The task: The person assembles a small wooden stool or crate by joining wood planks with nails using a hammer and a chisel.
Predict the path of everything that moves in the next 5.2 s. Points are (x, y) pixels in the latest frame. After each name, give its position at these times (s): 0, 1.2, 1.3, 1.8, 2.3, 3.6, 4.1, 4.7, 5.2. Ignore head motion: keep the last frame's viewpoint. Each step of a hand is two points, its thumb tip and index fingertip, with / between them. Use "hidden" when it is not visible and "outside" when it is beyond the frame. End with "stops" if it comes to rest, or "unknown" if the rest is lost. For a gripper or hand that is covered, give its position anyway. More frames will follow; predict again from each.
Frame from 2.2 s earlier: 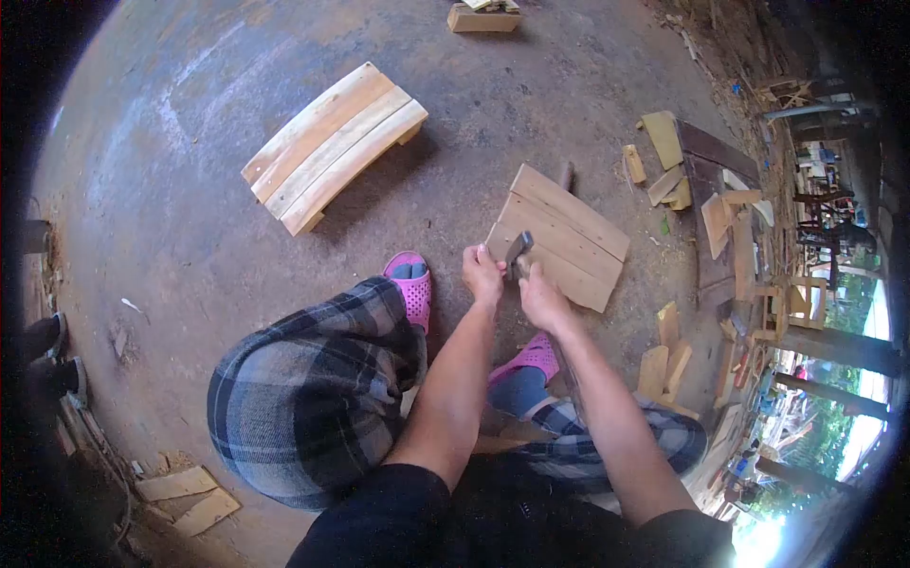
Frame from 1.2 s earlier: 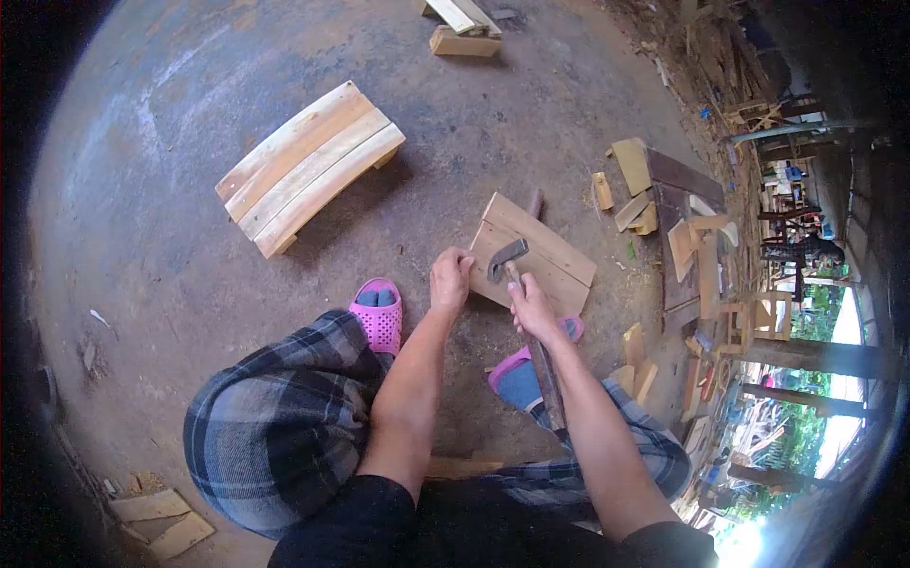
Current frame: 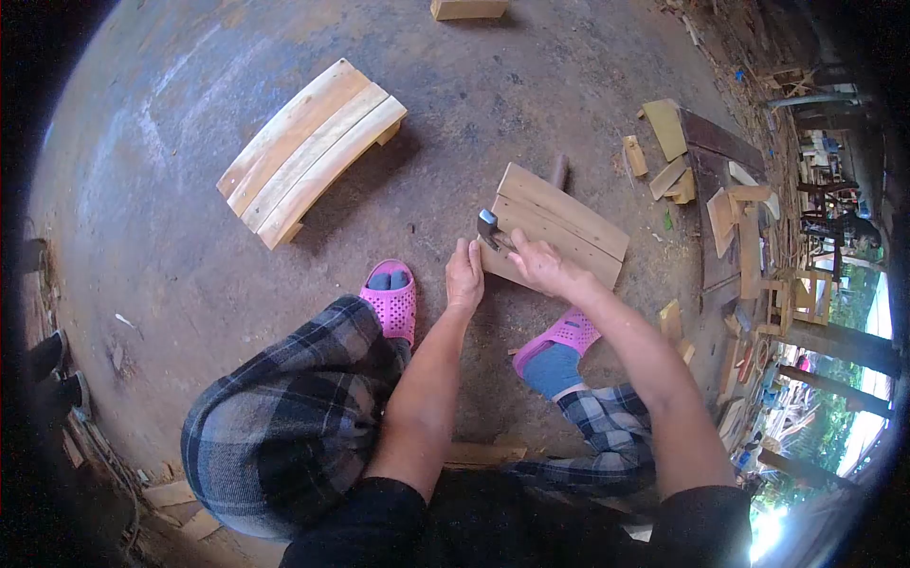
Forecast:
claw hammer with wooden handle: (505, 244) (514, 235) (511, 241) (511, 258) (529, 290) (582, 287) (583, 364) (555, 349) (582, 339)
right hand: (513, 255)/(521, 245) (510, 244)/(523, 243) (508, 250)/(521, 247) (506, 267)/(521, 261) (549, 358)/(542, 306) (609, 309)/(614, 323) (550, 422)/(565, 415) (518, 401)/(528, 394) (530, 403)/(552, 399)

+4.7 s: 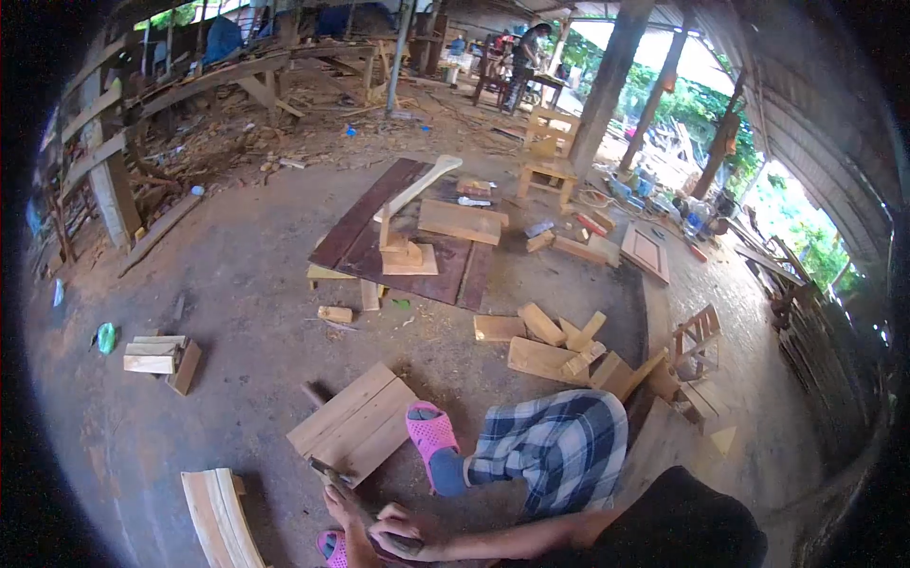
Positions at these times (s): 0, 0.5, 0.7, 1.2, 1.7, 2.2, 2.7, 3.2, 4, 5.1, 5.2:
claw hammer with wooden handle: (355, 504) (322, 502) (308, 498) (285, 487) (266, 475) (260, 464) (271, 440) (294, 460) (329, 471) (374, 459) (380, 467)
left hand: (329, 483)/(334, 483) (326, 485)/(332, 486) (318, 478)/(325, 481) (311, 472)/(321, 475) (312, 472)/(324, 477) (311, 471)/(324, 476) (309, 475)/(316, 478) (338, 501)/(337, 502) (345, 499)/(343, 498) (364, 489)/(370, 491) (347, 482)/(351, 486)
right hand: (380, 539)/(376, 533) (346, 544)/(345, 535) (333, 532)/(334, 527) (308, 481)/(314, 488) (273, 457)/(281, 468) (233, 427)/(248, 438) (216, 381)/(228, 386) (258, 387)/(270, 397) (327, 402)/(342, 413) (351, 412)/(364, 422) (349, 419)/(366, 428)

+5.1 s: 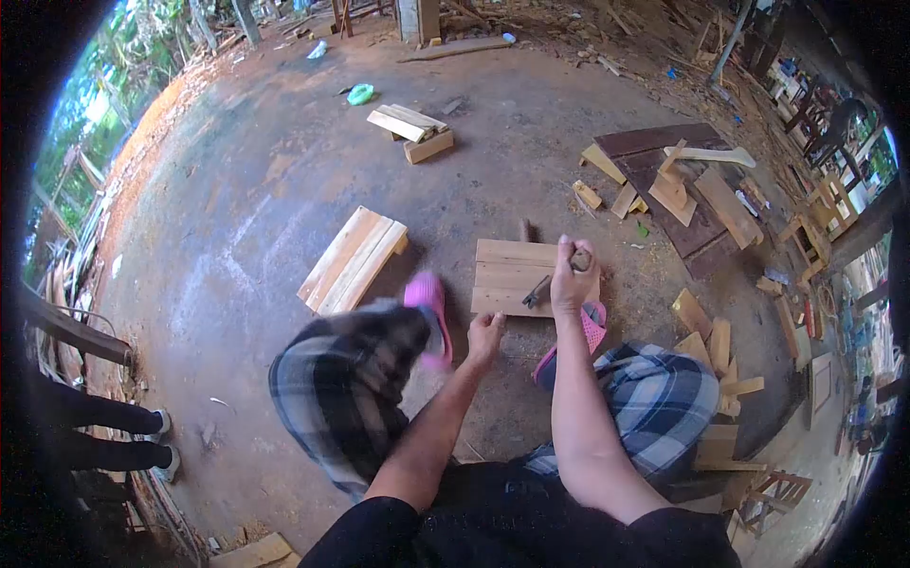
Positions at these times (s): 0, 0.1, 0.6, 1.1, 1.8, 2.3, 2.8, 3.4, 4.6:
claw hammer with wooden handle: (547, 284) (547, 296) (564, 288) (539, 280) (457, 238) (430, 235) (432, 238) (431, 243) (424, 235)
left hand: (503, 313)/(502, 321) (496, 298)/(493, 305) (368, 139)/(370, 147) (373, 305)/(371, 304) (432, 286)/(430, 290) (440, 276)/(438, 275) stops
right hand: (566, 236)/(567, 253) (561, 238)/(565, 256) (596, 269)/(607, 275) (578, 352)/(588, 335) (489, 323)/(497, 322) (484, 314)/(494, 321) (477, 308)/(489, 309) (481, 309)/(493, 304) (479, 299)/(490, 294)

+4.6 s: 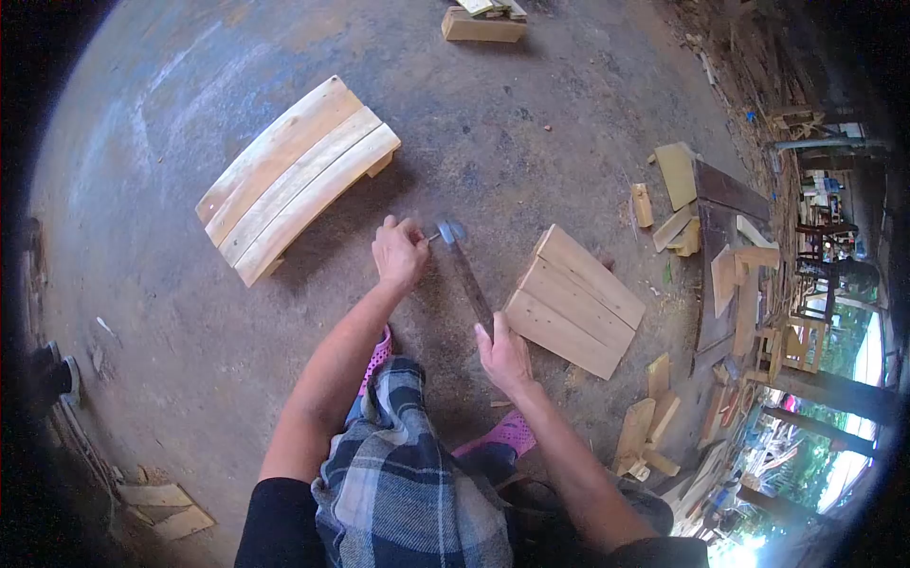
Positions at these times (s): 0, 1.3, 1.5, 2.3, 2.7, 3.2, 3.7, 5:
claw hammer with wooden handle: (471, 284) (490, 312) (500, 320) (673, 319) (660, 393) (632, 385) stops
tan three-plank wooden stool: (574, 301) (574, 301) (574, 301) (574, 301) (591, 308) (572, 301) (490, 262) (479, 259)
left hand: (418, 243)/(417, 240) (418, 247)/(412, 241) (422, 261)/(418, 256) (475, 283)/(470, 286) (538, 313)/(517, 289) (514, 309)/(508, 286) (403, 258)/(399, 253) (369, 251)/(371, 251)
right hand: (478, 325)/(494, 319) (476, 349)/(492, 343) (477, 351)/(496, 341) (572, 332)/(581, 340) (611, 386)/(615, 398) (604, 349)/(614, 345) (552, 317)/(558, 309) (601, 350)/(602, 350)

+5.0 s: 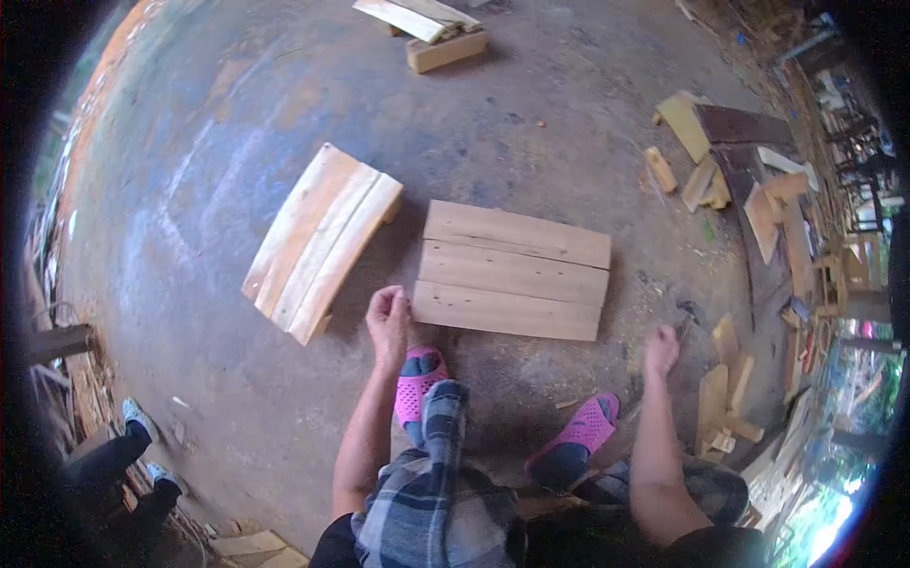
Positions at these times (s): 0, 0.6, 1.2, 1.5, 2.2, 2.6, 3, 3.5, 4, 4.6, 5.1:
claw hammer with wooden handle: (678, 327) (662, 358) (614, 342) (587, 382) (586, 380) (635, 328) (645, 324) stops
tan three-plank wooden stool: (512, 271) (512, 271) (515, 264) (513, 270) (512, 276) (514, 277) (523, 282) (556, 337) (538, 337) (541, 339) (542, 330)
chisel with wooden handle: (641, 241) (641, 241) (641, 241) (641, 241) (641, 241) (641, 241) (641, 241) (641, 241) (540, 232) (639, 209) (681, 302)
left hand: (401, 290)/(403, 291) (347, 320)/(347, 317) (413, 299)/(419, 296) (420, 298)/(419, 301) (422, 281)/(419, 273) (429, 272)/(422, 267) (451, 285)/(431, 277) (494, 359)/(477, 341) (476, 335)/(460, 321) (467, 346)/(461, 343) (463, 308)/(465, 311)
right hand: (656, 328)/(657, 328) (658, 358)/(671, 363) (604, 352)/(608, 355) (573, 379)/(584, 378) (581, 358)/(588, 361) (628, 331)/(639, 330) (601, 297)/(598, 293) (635, 332)/(633, 341) (540, 240)/(562, 230) (628, 221)/(643, 217) (666, 307)/(673, 306)

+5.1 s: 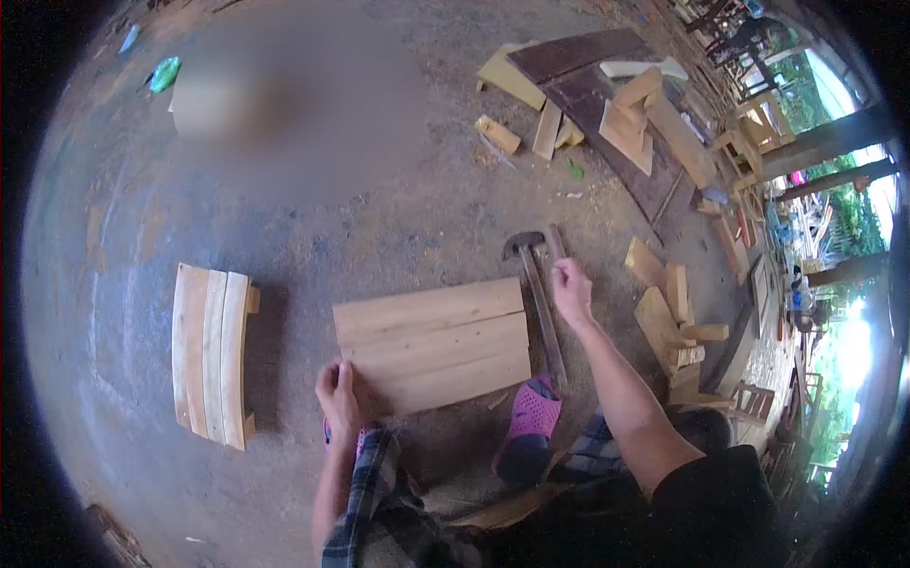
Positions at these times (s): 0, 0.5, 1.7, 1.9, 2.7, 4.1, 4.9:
claw hammer with wooden handle: (540, 302) (540, 302) (537, 294) (536, 298) (526, 197) (352, 288) (438, 321)
tan three-plank wooden stool: (434, 348) (408, 345) (417, 328) (415, 332) (386, 315) (343, 319) (355, 294)
left hand: (344, 364)/(349, 365) (306, 351)/(320, 366) (331, 373)/(344, 373) (332, 382)/(347, 382) (298, 309)/(297, 315) (368, 334)/(357, 305) (311, 292)/(293, 273)
right hand: (552, 268)/(561, 264) (498, 285)/(486, 293) (526, 300)/(545, 291) (530, 288)/(534, 279) (500, 218)/(510, 228) (372, 294)/(382, 290) (434, 347)/(448, 354)

